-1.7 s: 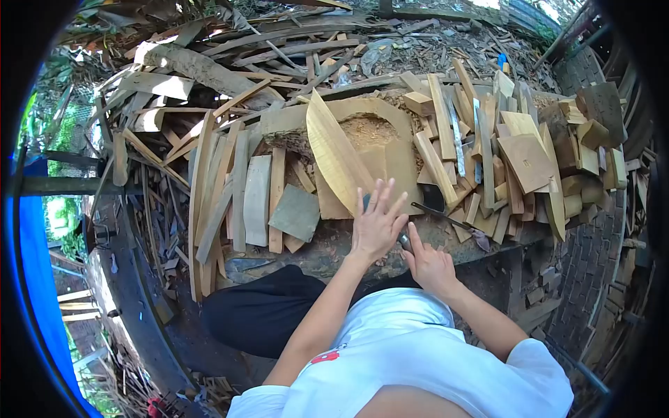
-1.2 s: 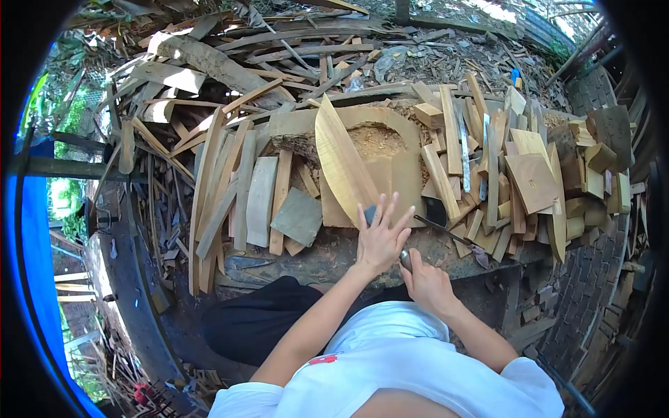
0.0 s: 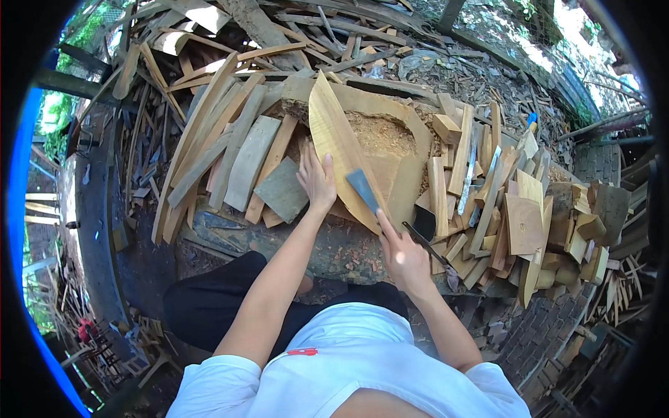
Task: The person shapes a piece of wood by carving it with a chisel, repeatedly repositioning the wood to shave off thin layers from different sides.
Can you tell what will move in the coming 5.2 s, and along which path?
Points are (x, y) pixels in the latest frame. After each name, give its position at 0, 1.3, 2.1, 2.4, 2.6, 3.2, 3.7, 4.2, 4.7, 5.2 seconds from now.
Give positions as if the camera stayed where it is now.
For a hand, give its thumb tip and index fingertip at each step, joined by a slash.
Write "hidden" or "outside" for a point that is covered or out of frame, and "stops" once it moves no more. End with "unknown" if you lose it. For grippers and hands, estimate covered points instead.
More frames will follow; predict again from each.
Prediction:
wide flat-bladed chisel: (376, 210) (350, 139) (379, 198) (354, 134) (382, 188) (371, 161) (364, 145) (356, 140) (351, 149) (376, 214)
left hand: (330, 155)/(311, 143) (327, 175)/(313, 159) (327, 152)/(309, 140) stops
right hand: (383, 241)/(383, 210) (357, 161)/(361, 134) (386, 222)/(390, 191) (360, 153)/(364, 126) (387, 209)/(392, 180) (379, 185)/(383, 159) (370, 164)/(379, 142) (362, 158)/(369, 135) (355, 167)/(363, 141) (381, 236)/(389, 208)

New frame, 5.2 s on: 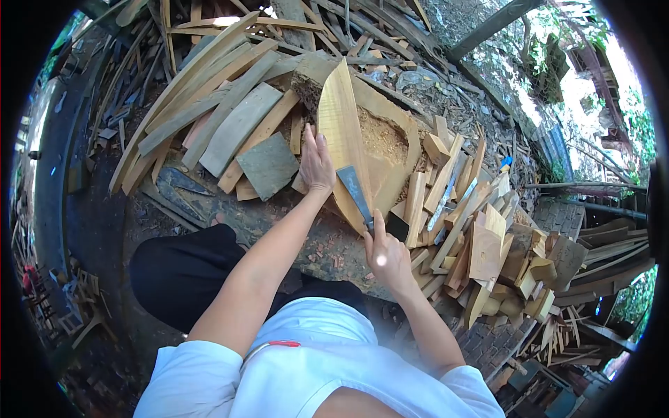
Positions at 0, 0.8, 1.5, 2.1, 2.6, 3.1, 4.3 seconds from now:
curved pale wood piece with pointed ends: (343, 146) (342, 156) (330, 173) (358, 192) (358, 186) (379, 179) (378, 165)
wide flat-bladed chisel: (365, 212) (348, 166) (380, 212) (437, 184) (429, 219) (383, 248) (377, 243)
left hand: (319, 135)/(307, 124) (360, 232)/(356, 228) (331, 247)/(325, 242) (282, 211)/(283, 211) (287, 148)/(271, 148) (329, 189)/(317, 170) (373, 259)/(373, 240)
right hand: (365, 235)/(379, 209) (349, 180)/(360, 173) (377, 233)/(385, 228) (423, 198)/(439, 195) (419, 230)/(421, 227) (367, 253)/(369, 256) (375, 262)/(383, 237)

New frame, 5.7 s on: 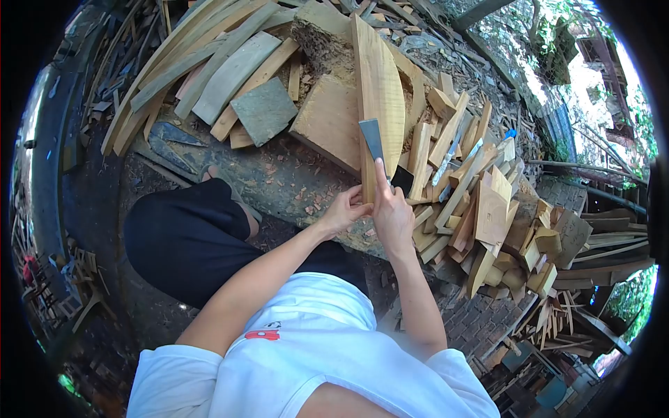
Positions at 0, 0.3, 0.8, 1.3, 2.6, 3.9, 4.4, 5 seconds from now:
wide flat-bladed chisel: (379, 165) (381, 172) (379, 161) (380, 151) (378, 165) (374, 185) (375, 169) (379, 123)
right hand: (380, 199)/(383, 167) (381, 201)/(385, 170) (382, 188)/(383, 158) (381, 189)/(385, 155) (376, 199)/(379, 168) (372, 211)/(375, 183) (371, 198)/(376, 167) (377, 148)/(382, 121)

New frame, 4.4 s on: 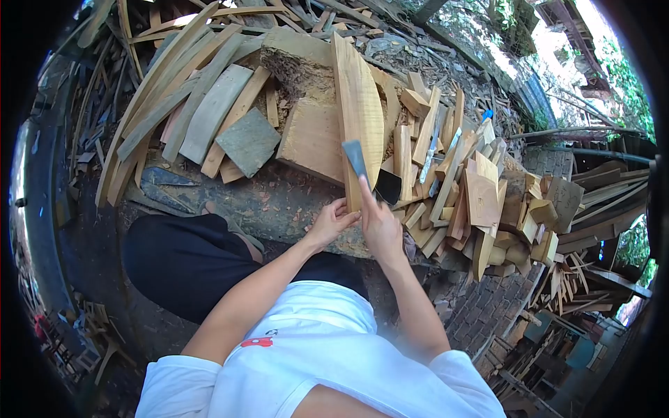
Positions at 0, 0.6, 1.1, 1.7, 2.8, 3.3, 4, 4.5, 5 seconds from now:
wide flat-bladed chisel: (364, 181) (360, 137) (359, 112) (359, 133) (358, 92) (353, 70) (357, 91) (354, 73) (366, 114)
left hand: (359, 212)/(357, 200) (358, 216)/(356, 202) (359, 215)/(355, 203) (356, 199)/(349, 191) stops
right hand: (365, 208)/(365, 179) (362, 161)/(362, 134) (359, 130)/(362, 107) (361, 153)/(361, 128) (358, 108)/(356, 84) (354, 87)/(352, 63) (359, 108)/(354, 83) (357, 92)/(352, 67) (366, 134)/(366, 109)

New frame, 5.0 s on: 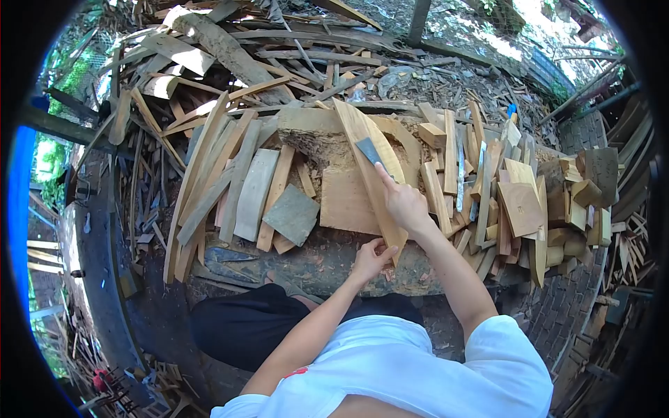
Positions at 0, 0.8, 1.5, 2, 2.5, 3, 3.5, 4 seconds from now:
wide flat-bladed chisel: (382, 169) (369, 133) (375, 151) (374, 153) (385, 177) (384, 176) (381, 173) (373, 156)
right hand: (387, 188)/(380, 164) (374, 143)/(367, 124) (378, 165)/(371, 146) (375, 169)/(374, 147) (389, 197)/(386, 170) (389, 195)/(385, 169) (387, 193)/(382, 166) (374, 168)/(370, 148)

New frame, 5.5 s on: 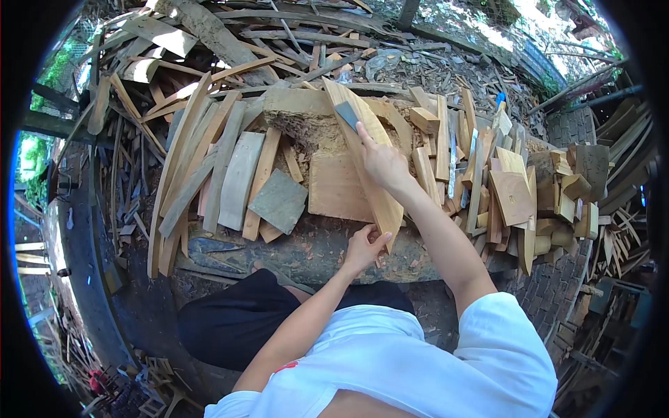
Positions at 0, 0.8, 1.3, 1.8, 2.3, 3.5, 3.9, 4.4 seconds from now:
curved pale wood piece with pointed ends: (370, 161) (368, 162) (372, 177) (366, 172) stops
wide flat-bladed chisel: (360, 130) (403, 226) (405, 240) (396, 213) (397, 195) (404, 202) (387, 163) (381, 156)
left hand: (388, 235)/(382, 228) (381, 233)/(376, 228) (357, 205)/(342, 185) (356, 170)/(340, 151) stops
right hand: (365, 148)/(361, 125) (408, 248)/(414, 219) (408, 269)/(417, 241) (396, 238)/(411, 217) (399, 222)/(408, 215) (404, 220)/(415, 216) (389, 183)/(402, 179) (384, 168)/(397, 165)

